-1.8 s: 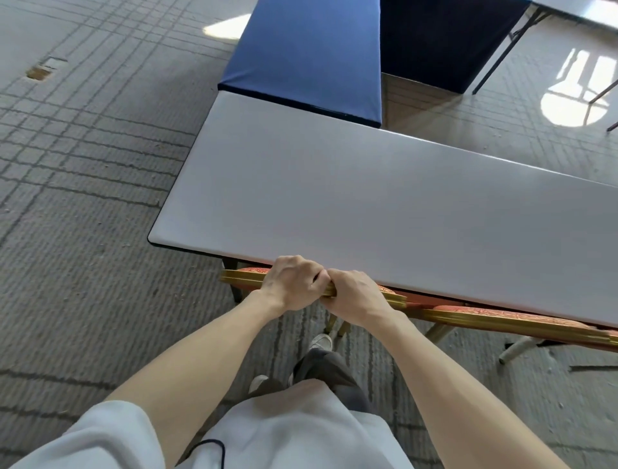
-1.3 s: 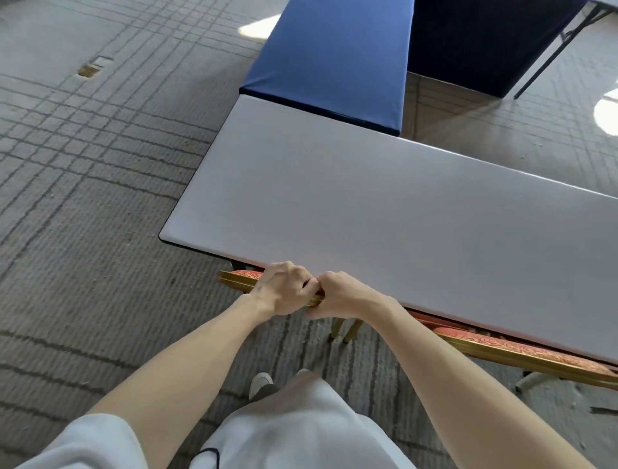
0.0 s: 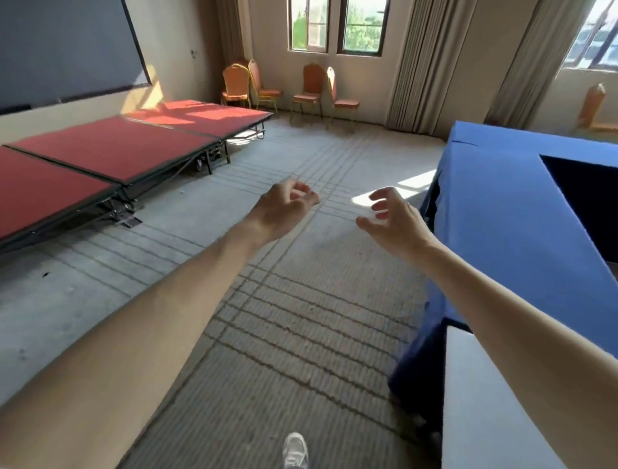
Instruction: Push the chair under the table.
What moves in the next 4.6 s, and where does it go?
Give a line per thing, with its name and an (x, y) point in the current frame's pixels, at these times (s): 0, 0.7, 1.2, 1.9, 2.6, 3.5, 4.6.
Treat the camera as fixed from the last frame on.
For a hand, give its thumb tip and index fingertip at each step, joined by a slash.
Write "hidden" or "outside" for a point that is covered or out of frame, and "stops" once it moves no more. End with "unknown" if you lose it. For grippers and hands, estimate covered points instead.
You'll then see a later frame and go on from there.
left hand: (321, 191)/(314, 189) (255, 84)/(253, 86) (241, 60)/(240, 62) (260, 50)/(259, 51) (282, 52)/(281, 54) (282, 55)/(281, 57) (266, 52)/(266, 54)
right hand: (357, 216)/(370, 197) (276, 97)/(282, 90) (260, 77)/(265, 72) (273, 59)/(276, 56) (291, 58)/(294, 57) (293, 57)/(293, 55) (277, 52)/(276, 51)

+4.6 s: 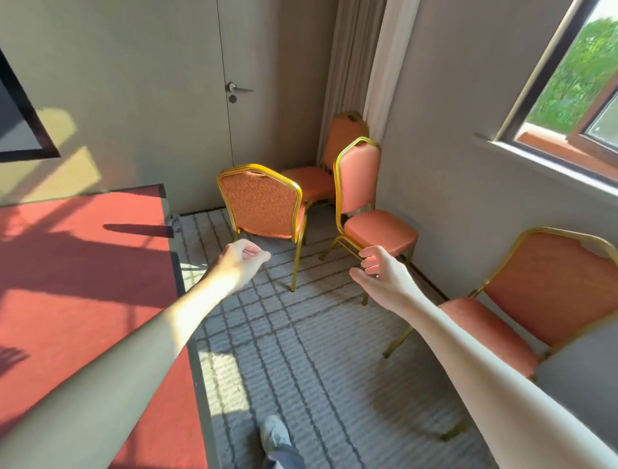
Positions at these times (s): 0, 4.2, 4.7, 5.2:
orange banquet chair with gold frame: (266, 211) (318, 316) (332, 355) outside
left hand: (269, 249)/(264, 254) (343, 237)/(344, 237) (389, 300)/(386, 291) outside
right hand: (352, 269)/(359, 252) (334, 249)/(333, 262) (376, 296)/(371, 308) outside

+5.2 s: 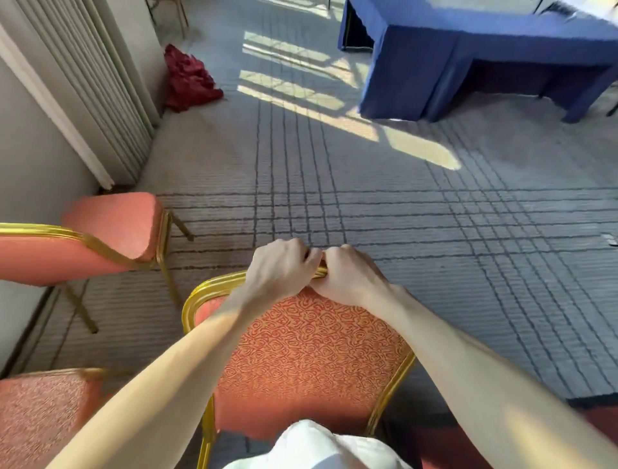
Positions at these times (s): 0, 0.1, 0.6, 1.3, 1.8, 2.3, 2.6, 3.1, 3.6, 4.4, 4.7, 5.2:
orange banquet chair with gold frame: (304, 350) (324, 323) (395, 227) (428, 182) (480, 145) (504, 124) (524, 102) (555, 83) (584, 70) (614, 57) outside outside
left hand: (318, 244)/(297, 263) (343, 224)/(321, 243) (425, 181)/(404, 191) (470, 145)/(451, 161) (521, 102)/(501, 117) (543, 88)/(523, 99) (568, 67)/(546, 82) (582, 61)/(566, 66) (608, 44)/(590, 53) outside outside outside
right hand: (308, 273)/(319, 272) (331, 254)/(342, 254) (411, 207)/(423, 208) (456, 155)/(461, 168) (508, 110)/(515, 123) (528, 99)/(534, 107) (552, 80)/(562, 83) (570, 76)/(575, 80) (597, 56)/(600, 60) outside outside outside

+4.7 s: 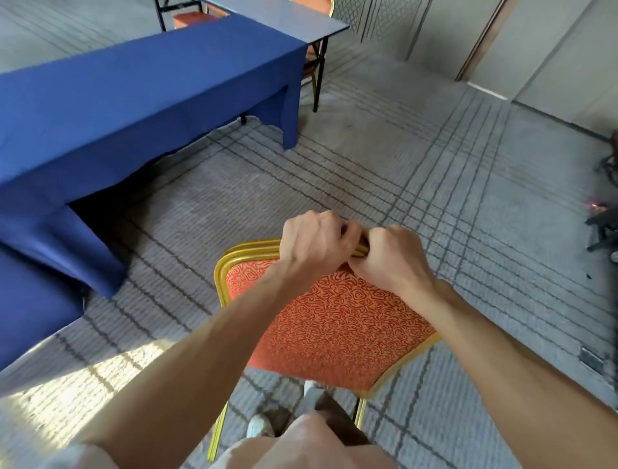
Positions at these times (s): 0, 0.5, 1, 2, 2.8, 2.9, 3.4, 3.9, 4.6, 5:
orange banquet chair with gold frame: (323, 324) (350, 210) (361, 147) (338, 53) (350, 30) (349, 28) (336, 20) (332, 24) (307, 31) (301, 13)
left hand: (350, 216)/(326, 243) (355, 178)/(339, 194) (359, 104)/(344, 121) (332, 25)/(326, 36) (333, 22)/(335, 33) (331, 20)/(331, 31) (318, 10)/(321, 22) (320, 11)/(322, 22) (304, 26)/(305, 38) (289, 13)/(290, 20)
right hand: (342, 247)/(365, 251) (358, 203)/(369, 203) (358, 120)/(365, 129) (332, 40)/(335, 41) (338, 33)/(341, 35) (335, 31)/(340, 31) (323, 22)/(327, 22) (323, 18)/(327, 24) (309, 38)/(311, 37) (296, 22)/(299, 22)

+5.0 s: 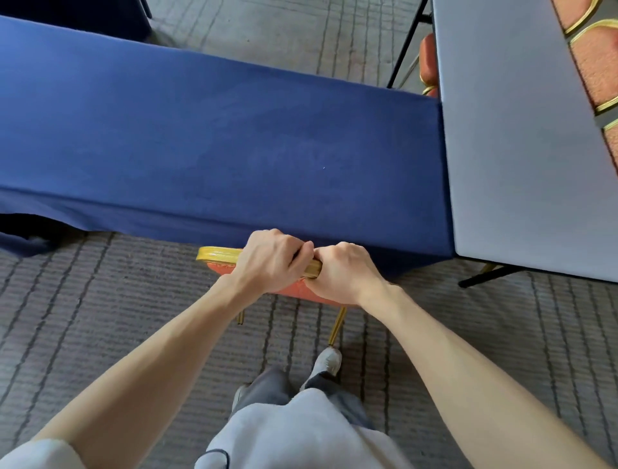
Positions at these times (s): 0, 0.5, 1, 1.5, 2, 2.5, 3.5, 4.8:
orange banquet chair with gold frame: (295, 280) (292, 261) (297, 261) (309, 240) (337, 241) (337, 241) hidden hidden
left hand: (304, 240)/(279, 259) (312, 228)/(288, 245) (316, 227)/(294, 244) (325, 223)/(308, 239) (264, 187)/(268, 198) outside unknown
right hand: (307, 266)/(316, 272) (310, 247)/(319, 257) (317, 246)/(329, 255) (325, 248)/(336, 245) (267, 202)/(278, 205) outside unknown

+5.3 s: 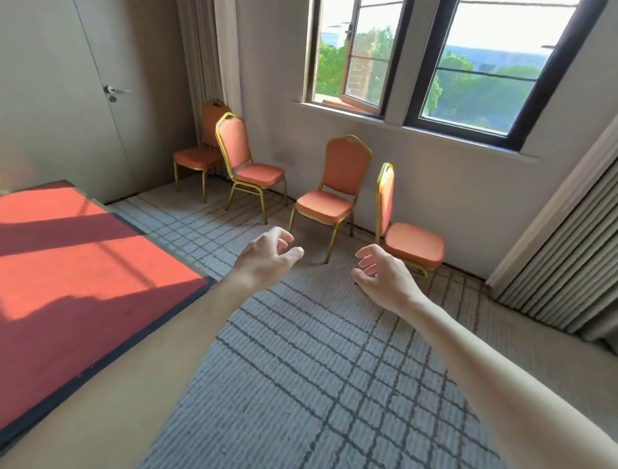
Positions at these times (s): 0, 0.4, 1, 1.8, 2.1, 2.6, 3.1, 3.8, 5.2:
orange banquet chair with gold frame: (402, 232) (402, 232) (402, 232) (402, 232) (402, 232) (391, 232) (421, 236) (445, 248) (468, 315)
left hand: (302, 247)/(294, 239) (289, 178)/(284, 177) (300, 153)/(298, 154) (360, 145)/(361, 147) (370, 147)/(371, 150) (393, 155)/(394, 157) (442, 155)/(433, 157) (491, 163)/(482, 165) (546, 221)/(541, 229)
right hand: (354, 272)/(355, 258) (327, 201)/(329, 194) (323, 165)/(325, 162) (376, 157)/(382, 156) (378, 158)/(385, 160) (385, 165)/(393, 168) (429, 157)/(435, 161) (484, 166)/(487, 169) (538, 223)/(533, 232)

